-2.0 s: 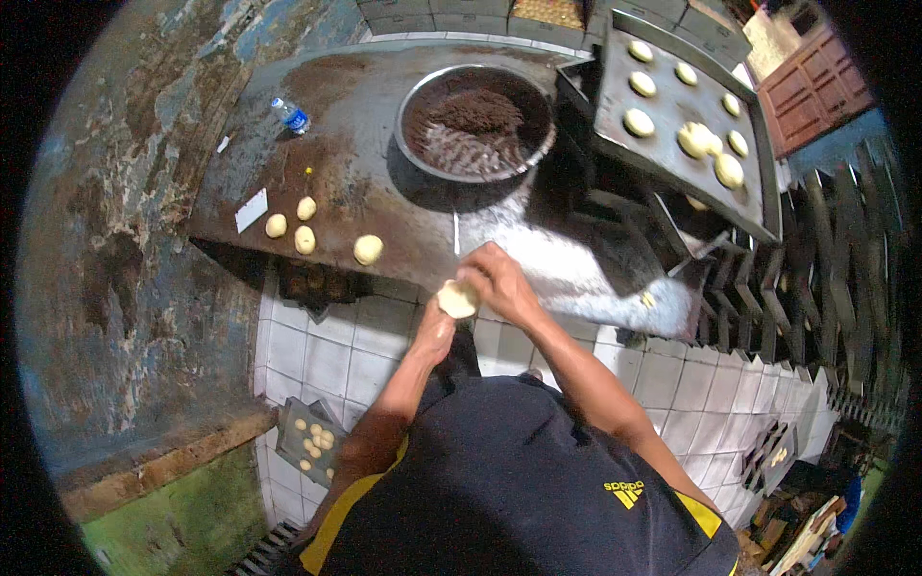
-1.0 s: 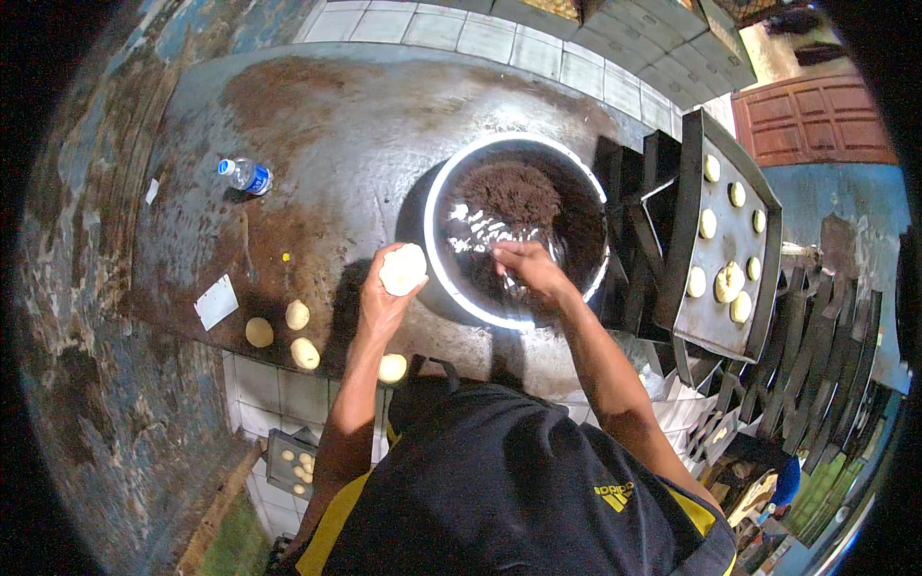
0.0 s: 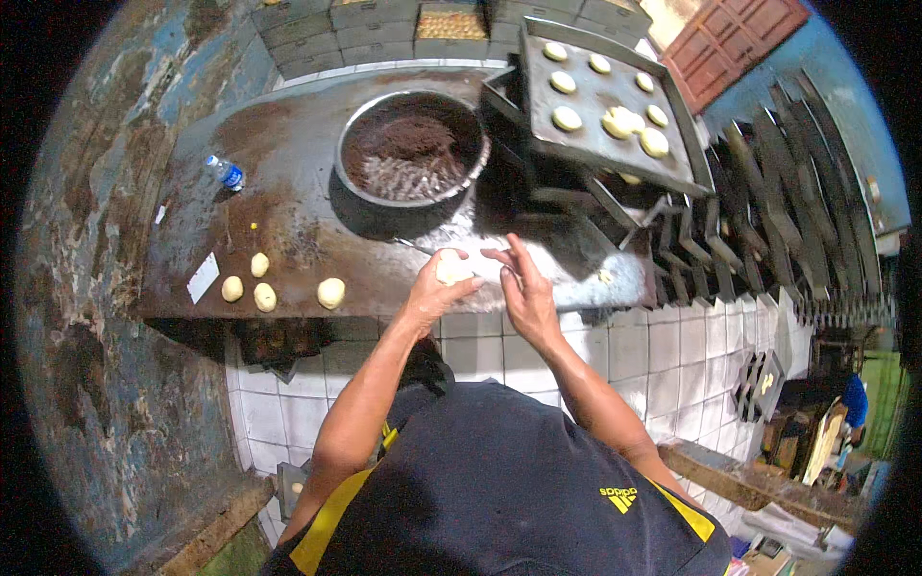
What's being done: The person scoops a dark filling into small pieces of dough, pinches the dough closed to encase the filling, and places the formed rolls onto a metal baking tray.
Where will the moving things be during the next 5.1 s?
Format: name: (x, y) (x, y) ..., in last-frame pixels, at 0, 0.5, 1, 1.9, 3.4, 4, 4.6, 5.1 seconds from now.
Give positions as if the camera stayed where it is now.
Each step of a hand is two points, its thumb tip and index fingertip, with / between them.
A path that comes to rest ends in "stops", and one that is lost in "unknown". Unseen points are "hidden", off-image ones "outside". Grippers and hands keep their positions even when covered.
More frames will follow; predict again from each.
metal spoon: (413, 246) (413, 246) (413, 246) (413, 246) (413, 246) (403, 260) (401, 194) (392, 213)
pale dough piece: (454, 268) (525, 311) (519, 285) hidden (620, 91) stops
pale dough piece: (654, 143) (654, 143) (654, 143) (654, 143) (572, 290) (335, 267) (311, 196) (353, 173)
left hand: (478, 282)/(469, 257) (568, 344)/(575, 310) (596, 314)/(592, 288) (529, 132)/(530, 109) (525, 280)/(517, 271) (360, 279)/(338, 257) (334, 209)/(321, 195) (368, 188)/(348, 170)
right hand: (493, 284)/(492, 243) (567, 339)/(592, 297) (594, 319)/(604, 278) (609, 100)/(614, 87) (567, 288)/(568, 268) (408, 267)/(409, 262) (400, 190)/(398, 192) (399, 219)/(383, 197)

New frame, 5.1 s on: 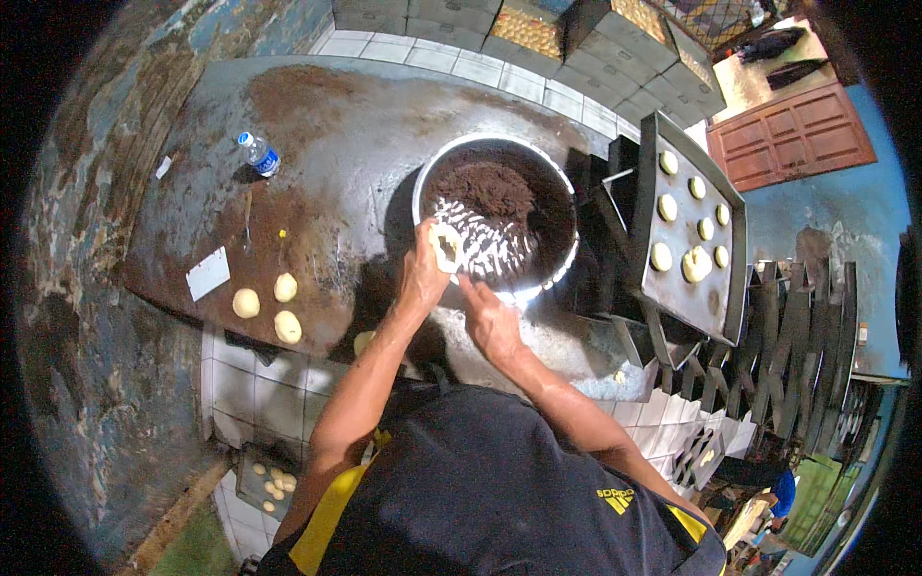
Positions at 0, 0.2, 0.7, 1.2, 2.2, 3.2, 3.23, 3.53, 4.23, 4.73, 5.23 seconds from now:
metal spoon: (460, 282) (471, 322) (484, 335) stops
pale dough piece: (447, 248) (419, 275) (565, 400) (562, 440) (677, 397) (713, 304) stops
pale dough piece: (706, 264) (706, 264) (706, 264) (706, 264) (706, 264) (706, 264) (706, 264) (707, 266) (698, 423) (582, 418) (617, 381)
left hand: (448, 254)/(430, 225) (429, 287)/(423, 261) (579, 413)/(574, 393) (566, 441)/(575, 423) (674, 385)/(675, 358) (649, 335)/(660, 313) (656, 335)/(668, 314) (699, 318)/(712, 296) (694, 383)/(678, 393) (564, 410)/(560, 395) (612, 391)/(611, 379)
right hand: (475, 306)/(465, 277) (488, 347)/(485, 326) (588, 428)/(607, 408) (577, 445)/(579, 435) (684, 382)/(675, 368) (707, 286)/(711, 265) (714, 281)/(711, 264) (694, 269)/(696, 250) (682, 410)/(688, 398) (581, 425)/(588, 411) (617, 382)/(630, 372)

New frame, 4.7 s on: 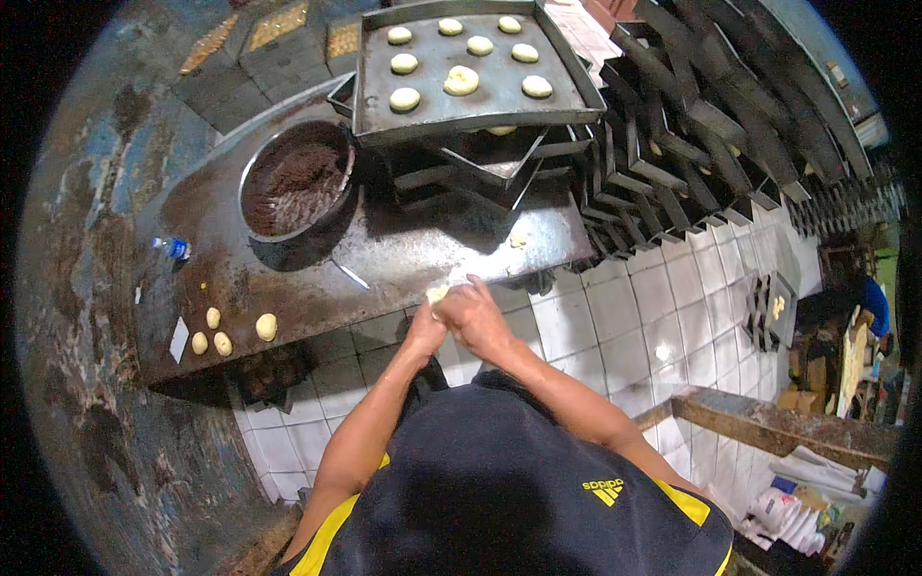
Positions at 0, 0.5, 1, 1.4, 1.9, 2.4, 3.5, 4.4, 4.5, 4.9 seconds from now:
metal spoon: (349, 272) (349, 272) (349, 272) (349, 272) (318, 245) (335, 192) (305, 268) (337, 286) stops
pale dough piece: (438, 295) (506, 245) (527, 250) (359, 323) (253, 305) (233, 261) (258, 274) (407, 308) (402, 287) (428, 206)
left hand: (451, 303)/(449, 292) (521, 260)/(521, 250) (526, 262)/(521, 241) (381, 328)/(361, 308) (272, 303)/(261, 291) (249, 257)/(237, 246) (275, 283)/(263, 262) (431, 298)/(424, 253) (428, 277)/(430, 242) (426, 167)/(443, 155)
right hand: (450, 305)/(449, 285) (530, 250)/(539, 230) (546, 276)/(545, 247) (399, 276)/(396, 270) (318, 249)/(319, 246) (327, 211)/(333, 214) (309, 271)/(318, 250) (418, 305)/(412, 290) (434, 283)/(436, 258) (435, 175)/(419, 190)

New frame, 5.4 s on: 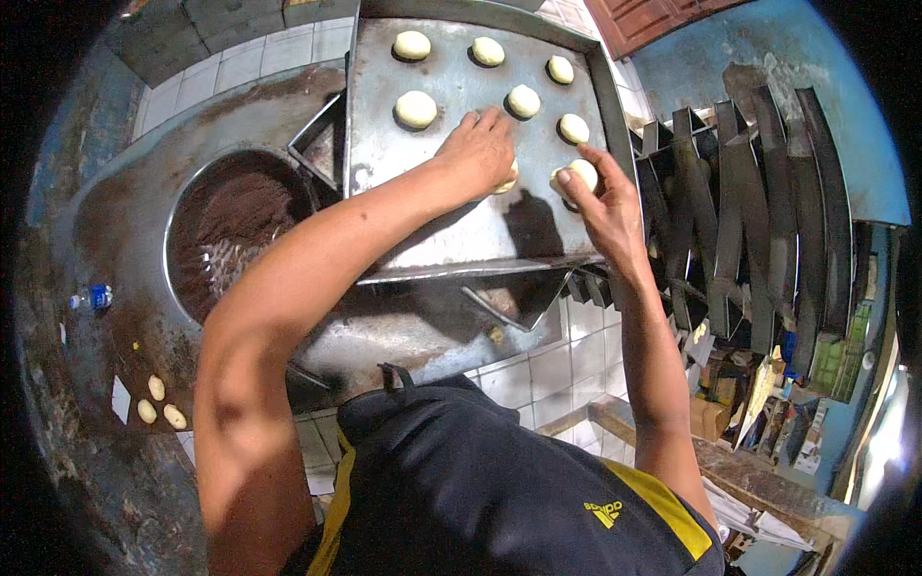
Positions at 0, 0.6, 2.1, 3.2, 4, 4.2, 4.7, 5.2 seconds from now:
metal spoon: (307, 376) (307, 376) (300, 360) (242, 264) (288, 333) stops
pale dough piece: (579, 179) (582, 197) stops
pale dough piece: (504, 177) (356, 171) (316, 420) (184, 304) (310, 385) (355, 406) (418, 451) (410, 407)
left hand: (513, 166)/(514, 137) (335, 162)/(343, 134) (332, 426)/(315, 399) (193, 304)/(172, 291) (313, 390)/(295, 364) (379, 430)/(371, 409) (439, 454)/(452, 427) (446, 426)/(455, 398)
right hand: (566, 179)/(580, 156) (482, 202)/(478, 158) (314, 387)/(313, 376) (213, 278)/(211, 276) (311, 416)/(291, 388) (389, 436)/(394, 407) (446, 474)/(446, 464) (475, 432)/(483, 401)

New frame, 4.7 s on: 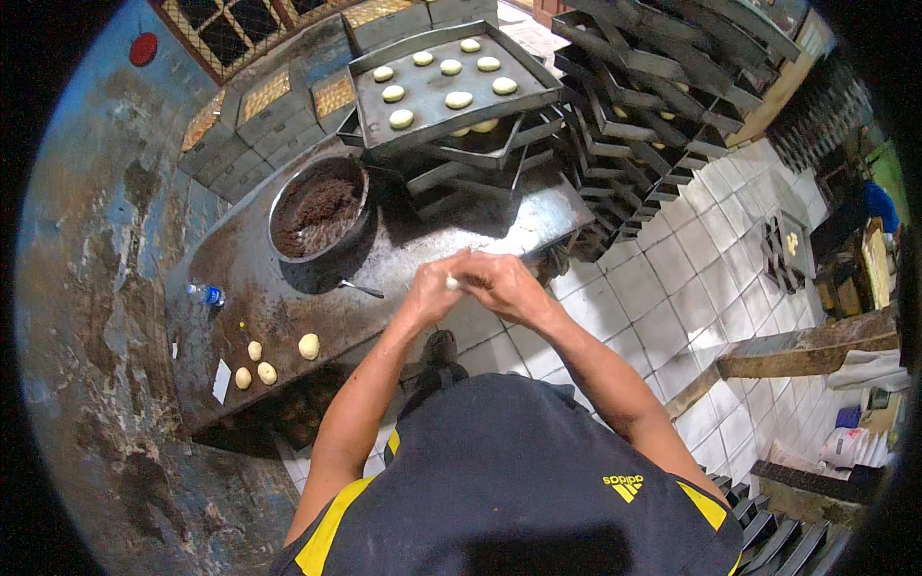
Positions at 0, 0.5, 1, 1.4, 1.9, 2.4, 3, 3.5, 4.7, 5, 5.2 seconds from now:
pale dough piece: (451, 66) (451, 66) (451, 66) (451, 66) (451, 66) (426, 48) outside outside hidden hidden hidden
pale dough piece: (504, 86) (504, 86) (504, 86) (504, 86) (504, 86) (498, 76) outside (739, 6) hidden hidden hidden
pale dough piece: (458, 99) (458, 99) (458, 99) (458, 99) (458, 99) (441, 90) outside outside hidden hidden hidden
pale dough piece: (452, 281) (433, 231) (435, 123) (436, 102) (436, 84) (404, 68) outside outside hidden hidden hidden
pale dough piece: hidden hidden hidden hidden hidden hidden hidden hidden (501, 68) (515, 131) (535, 202)
metal baking tray: (444, 82) (444, 82) (444, 82) (444, 82) (444, 82) (418, 72) outside outside hidden hidden hidden
left hand: (471, 276)/(472, 241) (451, 217)/(462, 209) (398, 98)/(408, 96) (355, 151)/(348, 133) (389, 145)/(376, 149) (351, 160)/(354, 150) outside outside (454, 122)/(452, 115) (489, 120)/(508, 126) (510, 176)/(528, 191)
right hand: (469, 273)/(464, 259) (465, 200)/(463, 176) (422, 102)/(424, 111) (436, 100)/(433, 86) (419, 63)/(421, 58) (540, 28)/(528, 27) (676, 119)/(658, 110) (732, 207)/(721, 197) (500, 71)/(506, 66) (509, 125)/(514, 111) (535, 195)/(539, 187)

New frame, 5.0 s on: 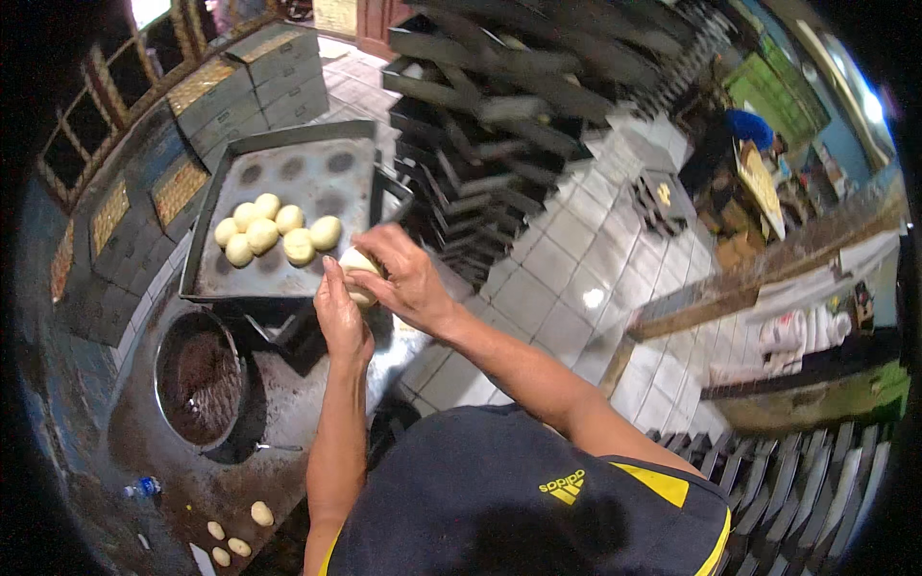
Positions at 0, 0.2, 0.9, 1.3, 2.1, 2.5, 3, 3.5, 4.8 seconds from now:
metal spoon: (279, 446) (279, 446) (279, 446) (277, 445) (220, 396) (203, 422) (259, 449) (279, 456) (279, 456)
pale dough piece: (359, 274) (408, 337) (363, 461) (288, 485) (181, 465) (187, 453) (232, 464) (316, 448) (303, 310)
left hand: (325, 265)/(348, 259) (371, 317)/(394, 322) (382, 451)/(376, 439) (306, 483)/(282, 467) (188, 457)/(178, 450) (194, 445)/(177, 445) (248, 468)/(223, 457) (328, 439)/(323, 425) (276, 291)/(297, 275)
right hand: (351, 279)/(351, 255) (407, 339)/(406, 322) (365, 461)/(354, 448) (288, 438)/(287, 433) (213, 403)/(215, 401) (199, 428)/(198, 428) (260, 454)/(250, 436) (338, 443)/(324, 418) (294, 297)/(294, 311)

